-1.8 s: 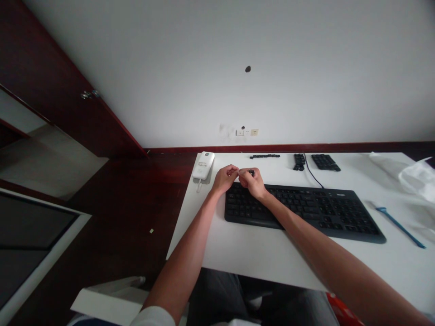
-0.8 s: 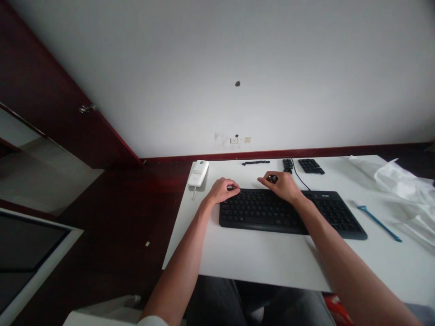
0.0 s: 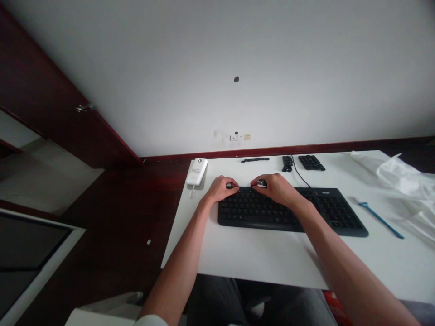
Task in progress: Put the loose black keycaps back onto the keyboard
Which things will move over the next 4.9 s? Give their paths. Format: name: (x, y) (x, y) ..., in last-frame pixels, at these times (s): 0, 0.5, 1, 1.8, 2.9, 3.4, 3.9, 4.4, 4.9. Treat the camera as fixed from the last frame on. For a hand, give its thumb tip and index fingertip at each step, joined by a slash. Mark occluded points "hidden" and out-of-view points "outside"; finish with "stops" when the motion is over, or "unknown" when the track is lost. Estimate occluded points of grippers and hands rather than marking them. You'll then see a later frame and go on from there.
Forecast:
small black keycap prying tool: (262, 183) (252, 188) (251, 189) (251, 188) (275, 170) (251, 172) (245, 177) stops
right hand: (256, 187)/(252, 187) (247, 190)/(242, 189) (246, 191)/(241, 189) (246, 191)/(242, 191) (257, 165)/(269, 177) (236, 170)/(247, 180) (233, 175)/(242, 186) stops

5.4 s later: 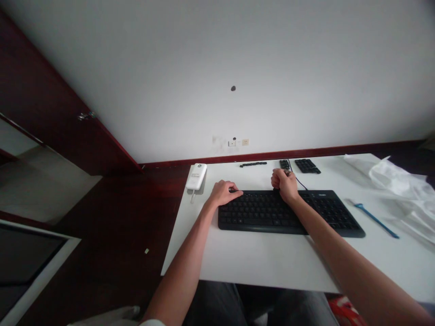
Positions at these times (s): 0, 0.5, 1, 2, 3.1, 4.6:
left hand: (243, 193)/(238, 195) (242, 193)/(239, 194) (230, 191)/(235, 189) (233, 194)/(237, 190) (254, 229)/(249, 212) (243, 195)/(240, 193)

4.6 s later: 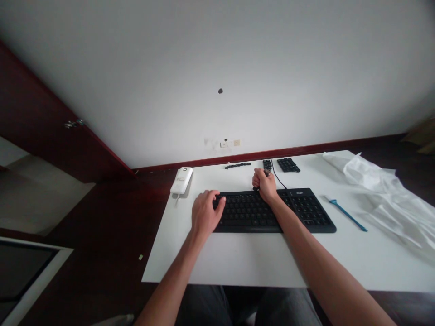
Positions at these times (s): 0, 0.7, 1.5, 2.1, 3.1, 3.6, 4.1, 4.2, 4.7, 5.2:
small black keycap prying tool: (266, 173) (243, 172) (229, 165) (240, 181) (248, 182) (250, 180) (242, 186) (238, 189) (238, 189) (241, 186)
black keycap: hidden hidden hidden hidden (237, 186) (234, 182) (227, 190) (222, 191) (213, 182) (213, 182)
black keycap: (226, 168) (226, 168) (225, 168) (234, 184) (236, 181) stops
left hand: (222, 198)/(220, 196) (205, 173)/(205, 179) (205, 174)/(206, 178) (205, 174)/(206, 179) (236, 189)/(237, 186) (233, 184)/(234, 183) (223, 179)/(223, 182) (218, 177)/(217, 180) (214, 180)/(215, 181) (215, 182)/(214, 182)
right hand: (253, 168)/(262, 179) (232, 174)/(236, 174) (226, 169)/(224, 168) (236, 184)/(235, 184) (239, 184)/(237, 186) (236, 183)/(236, 182) (235, 189)/(232, 190) (234, 191)/(230, 192) (233, 189)/(230, 191) (235, 187)/(231, 188)

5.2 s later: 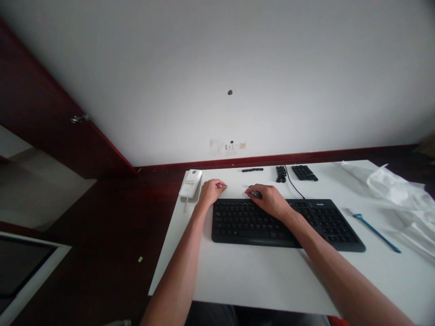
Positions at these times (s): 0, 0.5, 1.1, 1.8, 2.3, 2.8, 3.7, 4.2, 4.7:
small black keycap prying tool: (257, 194) (256, 195) (256, 196) (254, 199) (251, 201) (254, 199) (247, 185) (245, 188) (246, 190)
black keycap: (225, 187) (241, 189) (240, 196) (243, 201) (242, 203) (243, 203) hidden hidden hidden
left hand: (227, 187)/(226, 186) (241, 187)/(240, 194) (241, 193)/(239, 200) (226, 184)/(226, 187) stops
right hand: (250, 194)/(246, 194) (244, 195)/(241, 186) (245, 198)/(240, 193) (249, 202)/(242, 201) (246, 203)/(241, 204) (246, 200)/(243, 202) (232, 182)/(245, 193) (232, 186)/(242, 198) (233, 188)/(243, 200)

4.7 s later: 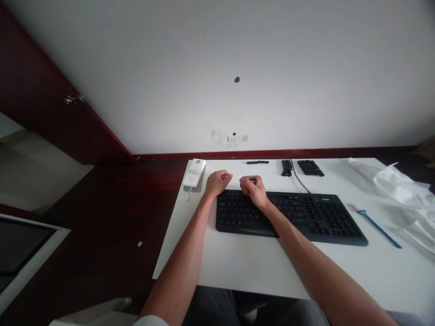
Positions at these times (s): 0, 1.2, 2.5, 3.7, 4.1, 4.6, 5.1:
small black keycap prying tool: (254, 181) (263, 177) (279, 182) (270, 190) (271, 190) (265, 190) (265, 194)
black keycap: hidden hidden (266, 181) (260, 194) (261, 193) (255, 193) (253, 195)
right hand: (240, 179)/(249, 192) (251, 170)/(256, 185) (267, 183)/(262, 178) (262, 194)/(259, 194) (265, 195)/(261, 195) (258, 194)/(256, 194) (256, 196)/(253, 196)

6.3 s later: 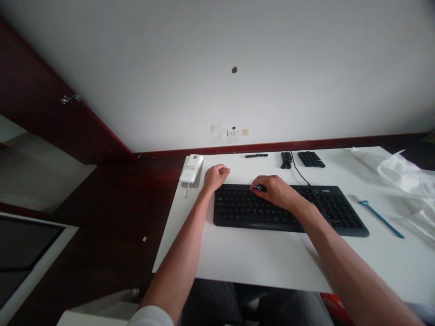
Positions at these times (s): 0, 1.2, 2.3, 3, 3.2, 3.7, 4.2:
small black keycap prying tool: (260, 187) (261, 186) (262, 185) (260, 186) (261, 186) (278, 180) (263, 170)
right hand: (254, 190)/(250, 191) (254, 188)/(250, 189) (255, 187)/(250, 188) (253, 189)/(250, 190) (253, 189)/(250, 190) (265, 161)/(278, 175) (246, 166)/(259, 177)

